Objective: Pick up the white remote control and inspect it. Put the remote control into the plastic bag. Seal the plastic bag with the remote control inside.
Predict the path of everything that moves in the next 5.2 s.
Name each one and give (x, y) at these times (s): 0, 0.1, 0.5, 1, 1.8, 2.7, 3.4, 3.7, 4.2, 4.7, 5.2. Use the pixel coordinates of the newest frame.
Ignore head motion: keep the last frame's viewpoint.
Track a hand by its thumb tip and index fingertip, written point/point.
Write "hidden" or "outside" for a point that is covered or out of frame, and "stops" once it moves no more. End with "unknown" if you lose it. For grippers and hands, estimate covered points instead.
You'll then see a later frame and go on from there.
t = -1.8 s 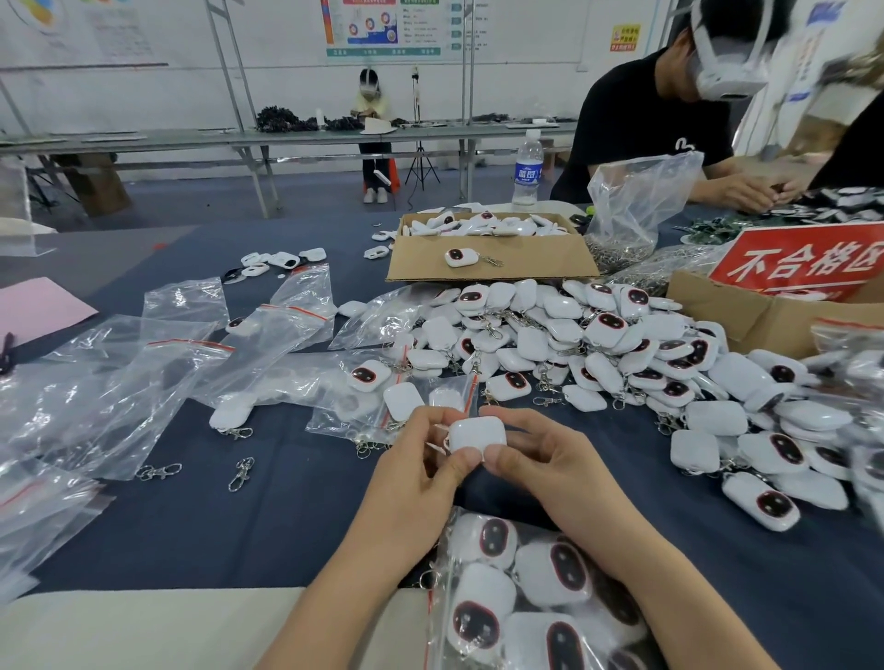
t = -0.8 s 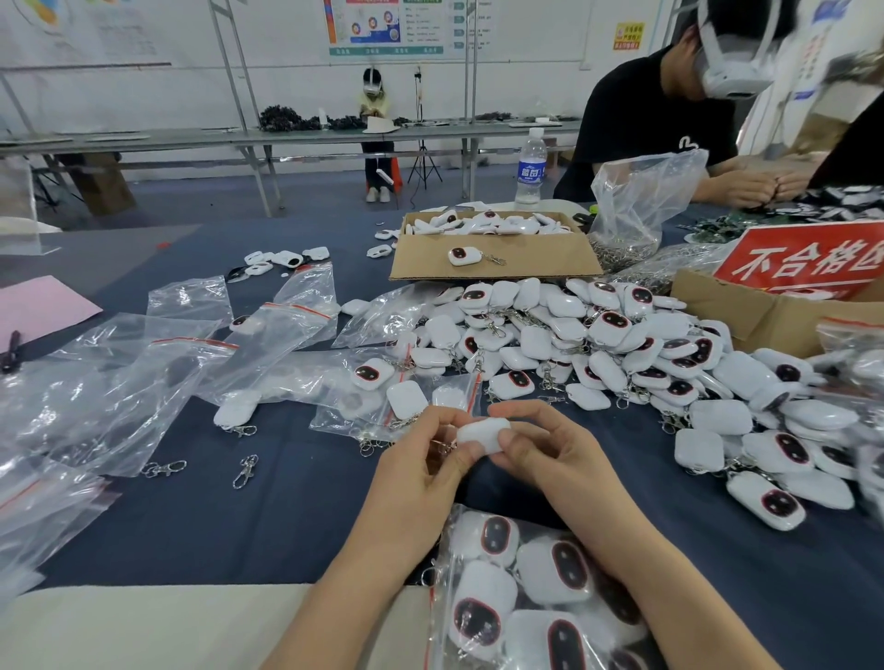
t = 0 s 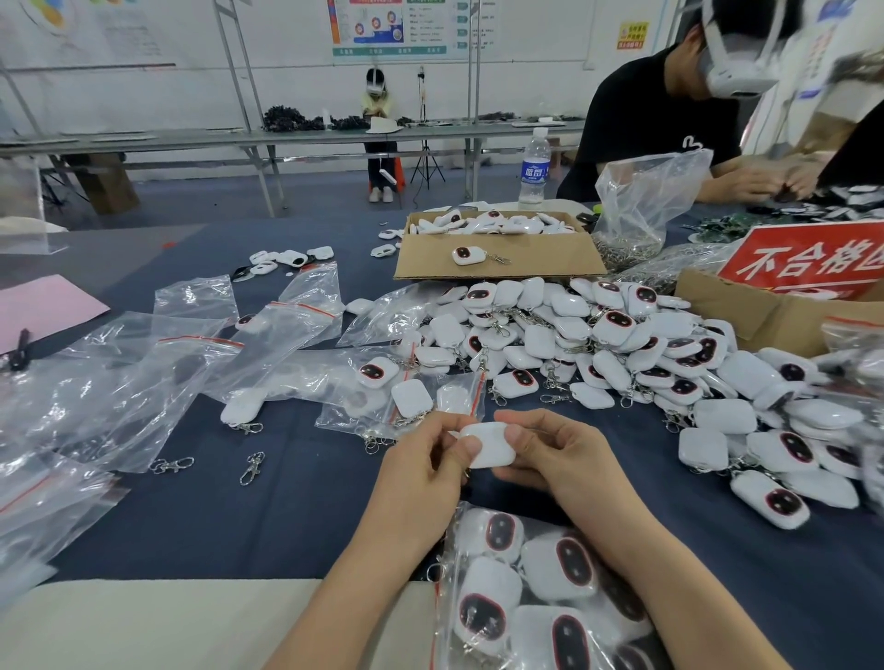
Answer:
white keychain remote control: (488, 445) (487, 444) (483, 435) (465, 437) (489, 564) (534, 601) outside (534, 638) (487, 584) (492, 578) (485, 576)
clear zip bag filled with remotes: (544, 590) (544, 590) (544, 590) (544, 590) (576, 600) (557, 572) (547, 620) (498, 468) (474, 600) stops
left hand: (471, 437)/(483, 428) (470, 438)/(480, 429) (475, 445)/(479, 426) (448, 437)/(456, 417) (448, 576)/(448, 515) (448, 551)/(487, 572) (400, 477)/(445, 516) (386, 423)/(421, 452) (378, 494)/(405, 487) (384, 481)/(412, 492) (389, 490)/(415, 504)
right hand: (503, 427)/(490, 418) (504, 428)/(491, 419) (505, 433)/(491, 418) (500, 432)/(486, 412) (475, 500)/(478, 508) (653, 464)/(586, 469) (751, 478)/(665, 481) (615, 396)/(575, 422) (542, 469)/(510, 478) (546, 456)/(521, 473) (522, 469)/(496, 479)

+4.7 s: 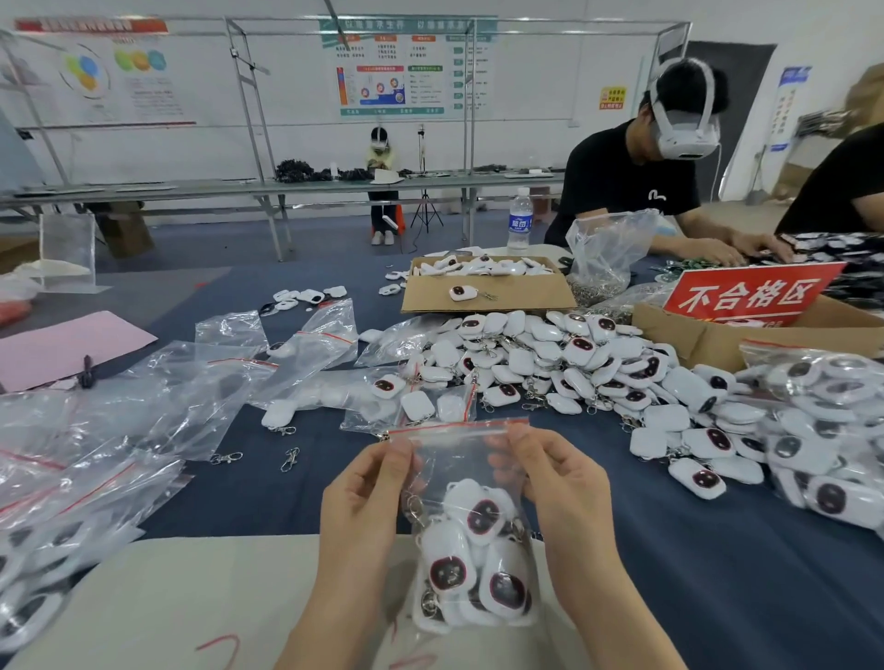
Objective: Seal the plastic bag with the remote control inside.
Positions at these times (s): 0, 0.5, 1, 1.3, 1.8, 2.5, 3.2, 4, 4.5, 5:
white keychain remote control: (475, 510) (471, 510) (469, 513) (463, 515) (469, 522) (469, 525) (471, 530) (476, 532) stops
clear zip bag filled with remotes: (470, 532) (466, 536) (466, 538) (464, 541) (470, 549) (472, 554) stops
left hand: (401, 442)/(420, 457) (405, 445)/(422, 462) (432, 448)/(439, 446) (438, 449)/(437, 450) (447, 454)/(462, 455) (451, 461)/(466, 465) (451, 459)/(467, 462) (447, 460)/(458, 460) (441, 458)/(455, 463) (427, 451)/(443, 459)
right hand: (512, 428)/(495, 439) (497, 440)/(479, 449) (492, 445)/(474, 448) (470, 451)/(463, 450) (474, 456)/(460, 454) (467, 463)/(454, 461) (465, 464)/(458, 463) (468, 461)/(463, 464) (470, 462)/(461, 464) (471, 458)/(479, 494)

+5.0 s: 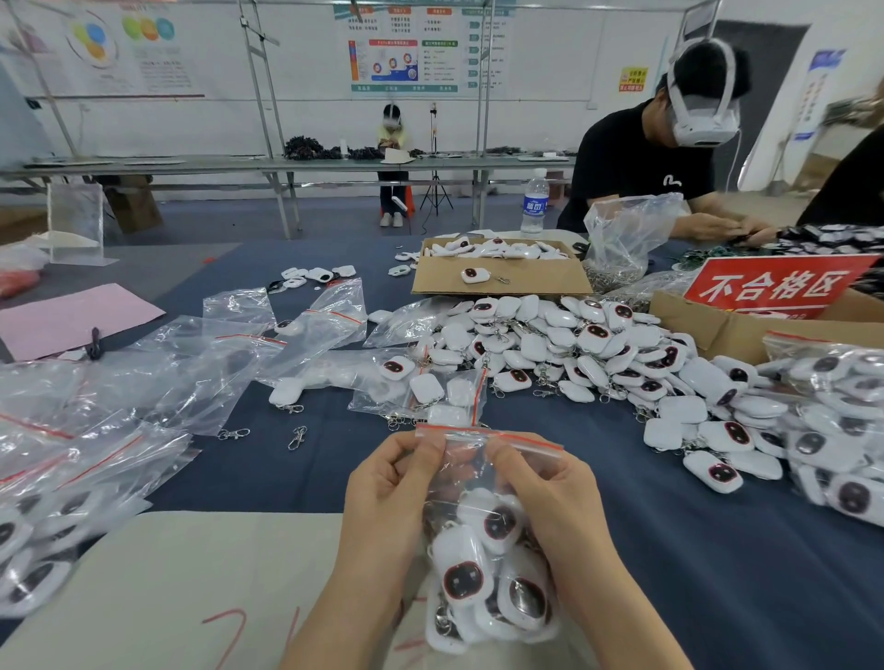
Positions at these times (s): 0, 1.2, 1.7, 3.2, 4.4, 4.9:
white keychain remote control: (490, 517) hidden hidden (434, 484) (657, 495) hidden
clear zip bag filled with remotes: (489, 541) (477, 549) (478, 555) (438, 517) (632, 496) outside
left hand: (438, 434)/(454, 443) (439, 436)/(453, 437) (423, 448)/(445, 455) (370, 418)/(397, 443) (649, 549)/(628, 485) outside
right hand: (484, 443)/(492, 480) (440, 449)/(437, 449) (442, 460)/(459, 465) (497, 433)/(494, 411) (706, 378)/(670, 371) outside

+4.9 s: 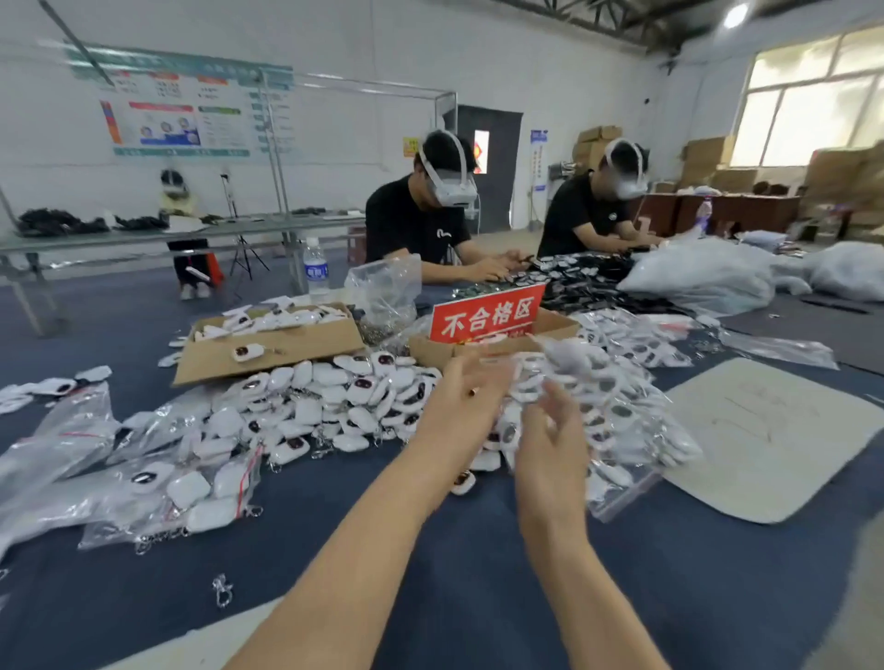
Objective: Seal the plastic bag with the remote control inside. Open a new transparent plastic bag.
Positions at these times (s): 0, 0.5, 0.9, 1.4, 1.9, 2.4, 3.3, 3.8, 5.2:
clear zip bag with red strip: (76, 503) (76, 503) (76, 503) (63, 511) (67, 494) (181, 443) (328, 596) (335, 571) (329, 567)
left hand: (517, 353)/(501, 351) (132, 554)/(155, 527) (84, 536)/(87, 533) (91, 521)/(99, 544) (35, 473)/(51, 484) (104, 434)/(126, 426) (236, 576)/(247, 549) (236, 595)/(251, 578) (245, 597)/(243, 561)
right hand: (540, 402)/(548, 368) (169, 552)/(136, 538) (173, 534)/(139, 543) (194, 522)/(175, 514) (197, 522)/(170, 516) (209, 433)/(238, 416) (241, 562)/(231, 549) (275, 517)/(265, 531) (221, 533)/(233, 565)

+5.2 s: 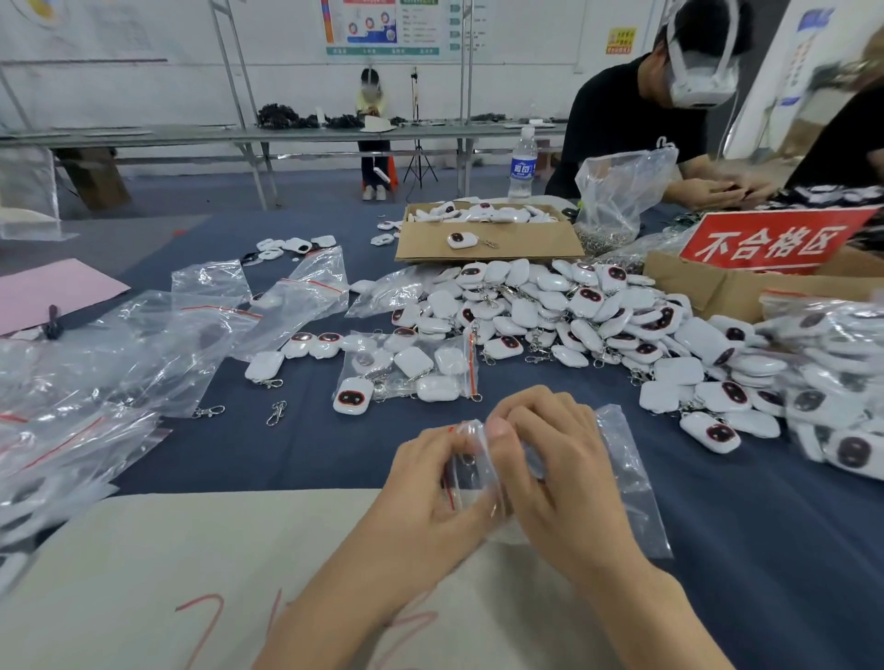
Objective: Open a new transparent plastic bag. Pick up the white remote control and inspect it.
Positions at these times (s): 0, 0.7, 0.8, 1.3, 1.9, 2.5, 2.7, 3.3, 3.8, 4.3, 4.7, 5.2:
clear zip bag with red strip: (559, 481) (542, 546) stops
white keychain remote control: (354, 395) (354, 395) (355, 393) (455, 393) (470, 397) (477, 396) (479, 399) (475, 400) (474, 396) (479, 397) (481, 392) (484, 386)
left hand: (512, 485)/(501, 445) (350, 399)/(338, 401) (356, 392)/(335, 404) (450, 382)/(441, 348) (465, 392)/(473, 387) (468, 392)/(479, 385) (472, 392)/(481, 386) (485, 409)/(484, 388) (478, 401)/(482, 380) (471, 403)/(496, 383) (486, 390)/(493, 379) (477, 391)/(480, 372)
right hand: (501, 411)/(496, 447) (517, 413)/(518, 438) (504, 394)/(498, 416) (468, 401)/(462, 382) (481, 390)/(472, 377) (491, 381)/(480, 374) (492, 386)/(479, 381) (486, 389)/(476, 380) (488, 386)/(477, 377) (472, 405)/(469, 388) (489, 389)/(475, 387) (484, 400)/(477, 378)

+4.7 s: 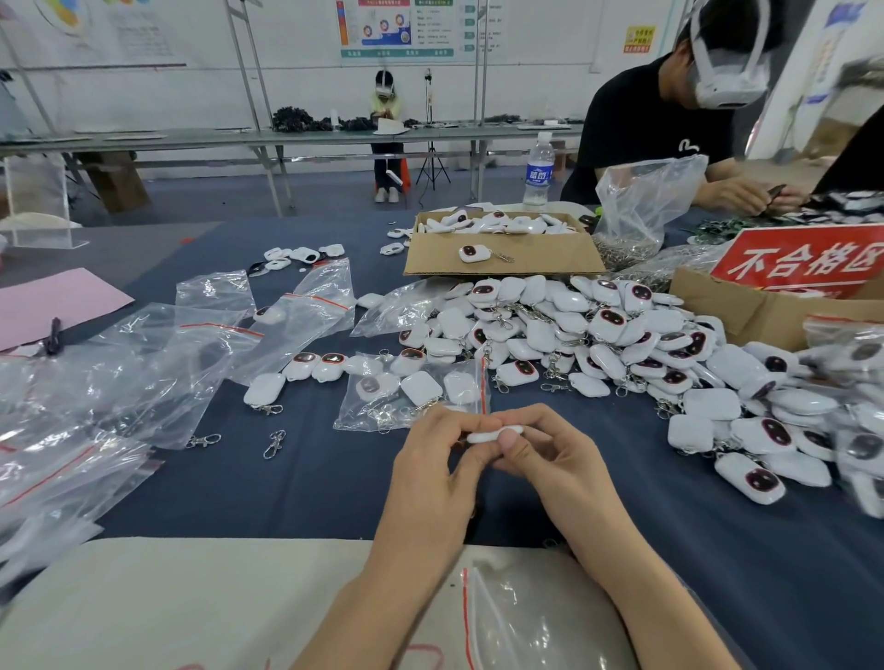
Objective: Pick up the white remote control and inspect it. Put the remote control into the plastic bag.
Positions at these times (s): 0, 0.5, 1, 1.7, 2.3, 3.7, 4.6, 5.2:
clear zip bag with red strip: (559, 617) (559, 617) (559, 617) (559, 617) (559, 617) (612, 610) (630, 586) (615, 569)
white keychain remote control: (495, 434) (498, 425) (489, 430) (486, 429) (487, 431) (488, 468) (576, 572) (566, 579)
left hand: (500, 433)/(508, 422) (490, 432)/(494, 411) (468, 428)/(479, 425) (470, 424)/(479, 426) (461, 435)/(471, 403) (473, 448)/(488, 447) (536, 480)/(577, 480) (517, 380)/(507, 370)
right hand: (503, 431)/(488, 427) (497, 440)/(491, 416) (503, 424)/(481, 397) (505, 409)/(481, 395) (504, 428)/(489, 402) (516, 474)/(520, 496) (531, 441)/(524, 447) (569, 421)/(556, 405)

